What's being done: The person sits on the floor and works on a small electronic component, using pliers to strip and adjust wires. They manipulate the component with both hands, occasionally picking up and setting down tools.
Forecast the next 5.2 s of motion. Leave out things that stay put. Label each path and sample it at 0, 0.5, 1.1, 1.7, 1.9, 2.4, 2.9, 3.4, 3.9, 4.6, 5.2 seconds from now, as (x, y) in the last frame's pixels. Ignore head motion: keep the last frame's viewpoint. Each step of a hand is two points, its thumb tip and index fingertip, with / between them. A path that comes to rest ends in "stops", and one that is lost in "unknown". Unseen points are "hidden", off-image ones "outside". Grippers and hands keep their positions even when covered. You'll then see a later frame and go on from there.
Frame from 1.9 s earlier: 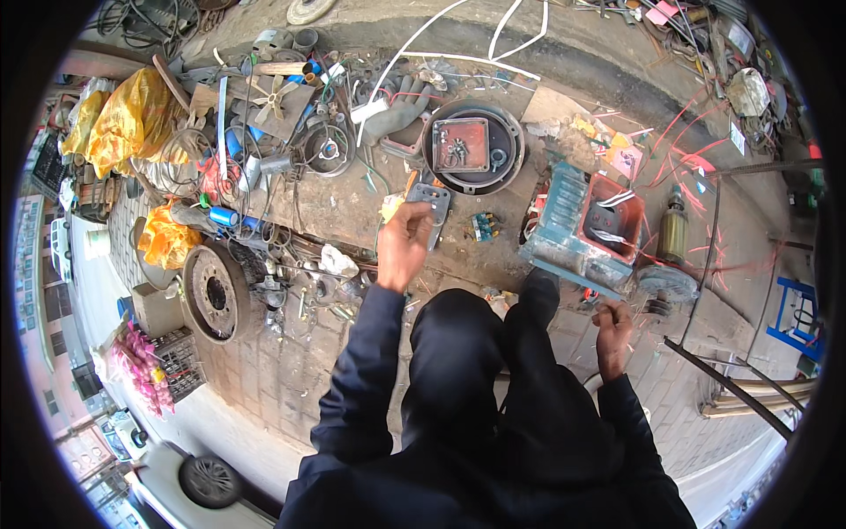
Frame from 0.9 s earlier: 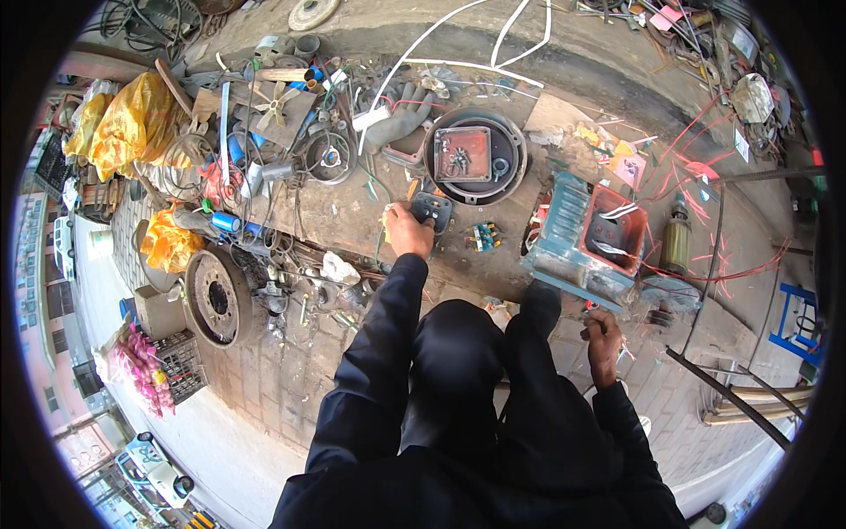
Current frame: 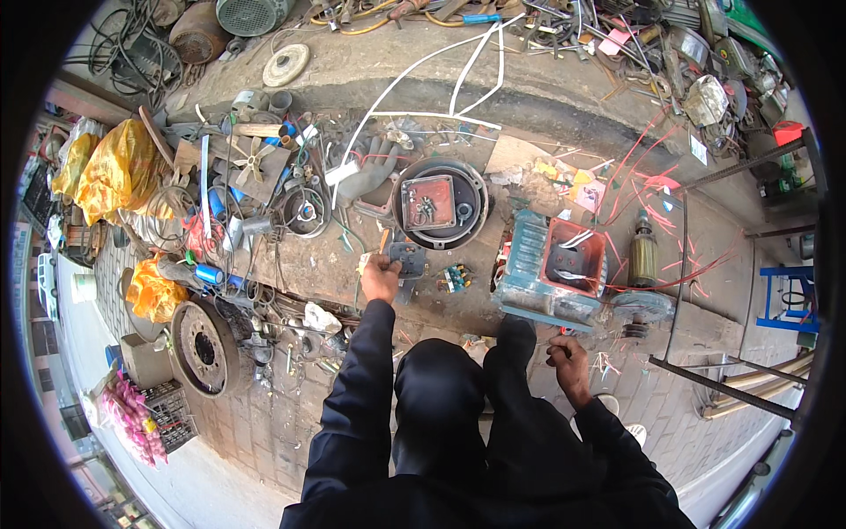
gray square plate with holes: (407, 261) (421, 260) (469, 233) (447, 229) (459, 190) (432, 195) (443, 185) (417, 34) stops
bunch of red motor lead wires: (650, 287) (650, 287) (650, 287) (650, 287) (650, 287) (650, 287) (650, 287) (650, 287) (650, 287) (650, 287) (617, 180)
left hand: (398, 262)/(386, 263) (405, 261)/(397, 260) (435, 240)/(438, 236) (408, 233)/(419, 230) (400, 231)/(414, 229) (400, 232)/(413, 228) (383, 233)/(394, 229) (385, 226)/(398, 222) (438, 231)/(456, 221) (533, 281)/(535, 260) (572, 264)/(567, 263)
right hand: (554, 347)/(551, 344) (486, 298)/(486, 285) (482, 249)/(485, 260) (451, 245)/(450, 253) (464, 203)/(467, 214) (424, 208)/(431, 227) (436, 197)/(439, 210) (394, 177)/(389, 190) (438, 262)/(439, 233) (574, 325)/(578, 312) (586, 258)/(587, 252)

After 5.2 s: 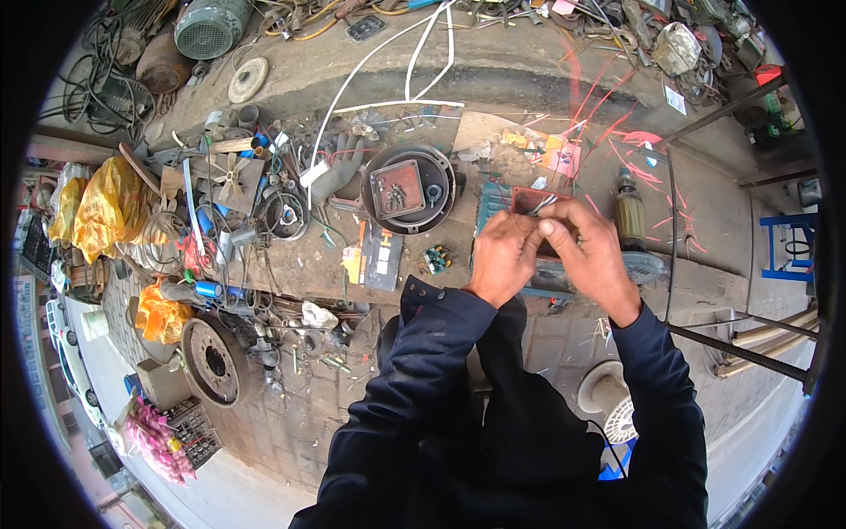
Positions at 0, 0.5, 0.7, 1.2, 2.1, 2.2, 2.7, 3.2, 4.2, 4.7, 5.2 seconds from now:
green terminal block: (436, 258) (436, 258) (436, 258) (436, 258) (436, 258) (436, 258) (369, 280) (306, 328) (268, 320) (270, 314) (274, 313)
bunch of red motor lead wires: (572, 139) (420, 213) (421, 199) (570, 133) (574, 152) stops
left hand: (541, 232)/(537, 231) (512, 213)/(512, 230) (502, 198)/(506, 199) (545, 238)/(539, 210) (427, 275)/(411, 239) (435, 274)/(419, 239) (378, 286)/(361, 263) (293, 319)/(309, 275) (266, 312)/(279, 295) (265, 311)/(286, 284) (268, 309)/(286, 286)
right hand: (551, 224)/(553, 218) (540, 191)/(544, 186) (539, 176)/(542, 179) (552, 195)/(550, 187) (582, 290)/(578, 290) (574, 302)/(571, 301) (554, 319)/(550, 319) (523, 377)/(521, 335) (386, 273)/(404, 241) (395, 259)/(419, 231) (399, 293)/(415, 263)

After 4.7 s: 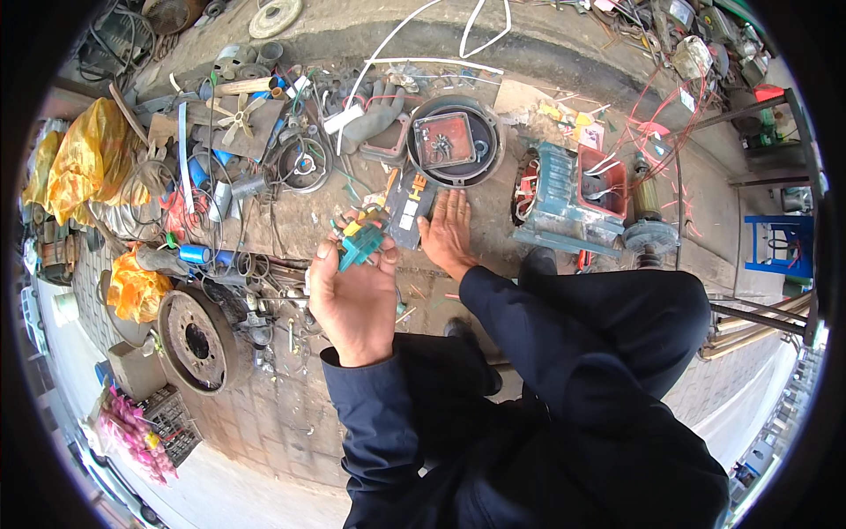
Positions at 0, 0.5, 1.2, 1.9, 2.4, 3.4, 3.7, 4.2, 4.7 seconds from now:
green terminal block: (360, 239) (355, 242) (370, 237) (468, 231) (500, 266) (454, 244) (444, 251) (424, 252) (427, 185)
left hand: (321, 249)/(347, 217) (321, 248)/(344, 222) (331, 243)/(352, 217) (367, 222)/(400, 189) (396, 227)/(425, 214) (413, 192)/(442, 188) (410, 190)/(444, 188) (398, 201)/(429, 195) (401, 161)/(427, 159)
right hand: (422, 219)/(450, 190) (424, 256)/(445, 224) (427, 245)/(439, 210) (466, 226)/(465, 228) (737, 316)/(729, 315) (753, 179)/(742, 190) (615, 216)/(607, 215) (482, 217)/(477, 209) (467, 195)/(464, 180)

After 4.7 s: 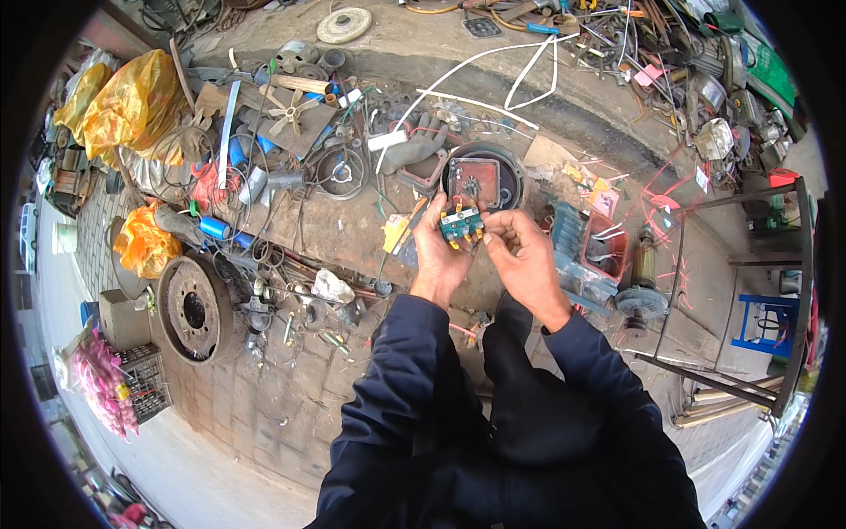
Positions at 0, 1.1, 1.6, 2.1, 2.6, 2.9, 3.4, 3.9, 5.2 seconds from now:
green terminal block: (461, 225) (446, 219) (434, 223) (428, 234) (424, 236) (418, 235) (448, 228) (448, 314) (517, 377)
teal-handled needle-nose pliers: hidden hidden outside outside outside outside outside outside (545, 501)
left hand: (437, 195)/(459, 198) (425, 198)/(445, 197) (411, 205)/(429, 196) (401, 215)/(423, 217) (399, 221)/(422, 222) (392, 219)/(417, 217) (421, 204)/(447, 204) (411, 288)/(455, 279) (483, 350)/(528, 355)
right hand: (488, 237)/(488, 224) (464, 214)/(472, 216) (572, 28)/(580, 33) (562, 5)/(560, 8) (560, 12)/(560, 20) (582, 2)/(586, 8) outside/(564, 5) (571, 496)/(528, 479) (518, 475)/(488, 479)

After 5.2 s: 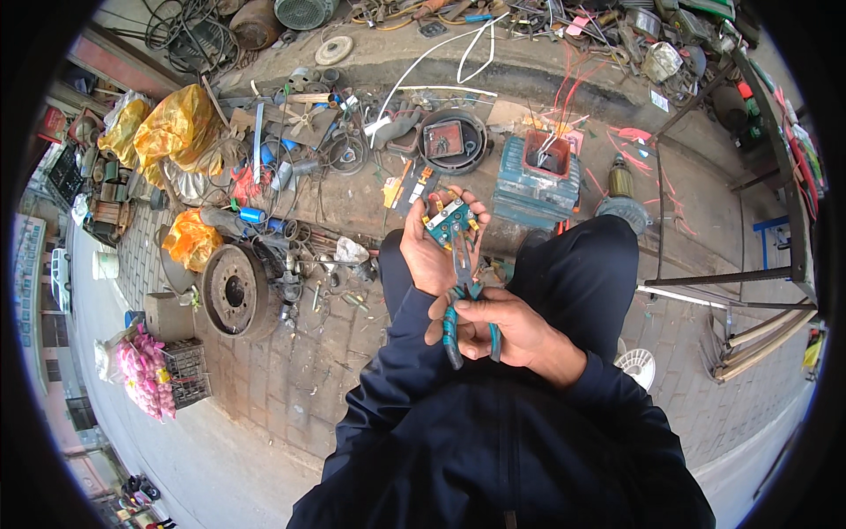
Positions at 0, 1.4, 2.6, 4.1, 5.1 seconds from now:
green terminal block: (448, 220) (456, 247) (447, 216) (411, 197) (423, 195)
teal-handled needle-nose pliers: (465, 294) (492, 288) (469, 281) (493, 243) (471, 225)
left hand: (416, 198)/(446, 194) (473, 218)/(474, 237) (413, 190)/(445, 196) (386, 183)/(410, 181) (404, 178)/(421, 177)
right hand: (459, 303)/(437, 315) (488, 315)/(498, 319) (462, 288)/(447, 299) (485, 248)/(500, 251) (425, 192)/(437, 185)

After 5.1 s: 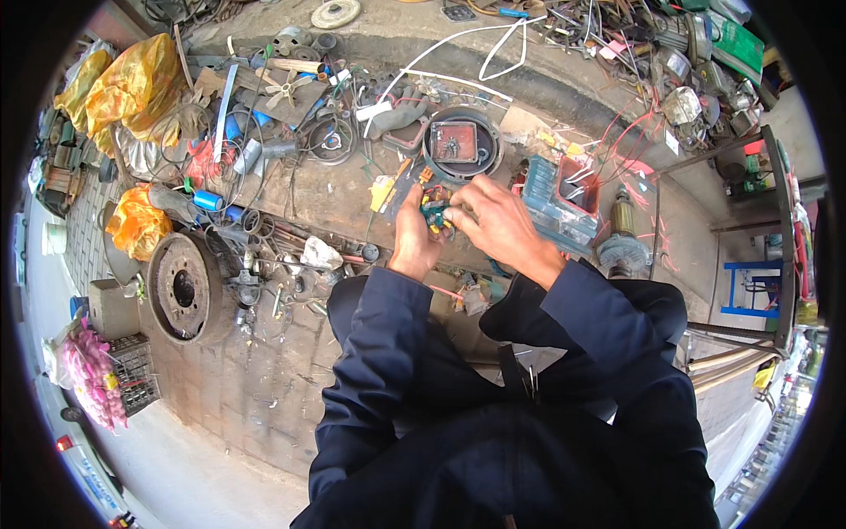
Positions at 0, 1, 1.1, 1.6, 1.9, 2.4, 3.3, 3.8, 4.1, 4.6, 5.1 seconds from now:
left hand: (413, 186)/(436, 189) (430, 182)/(448, 185) stops

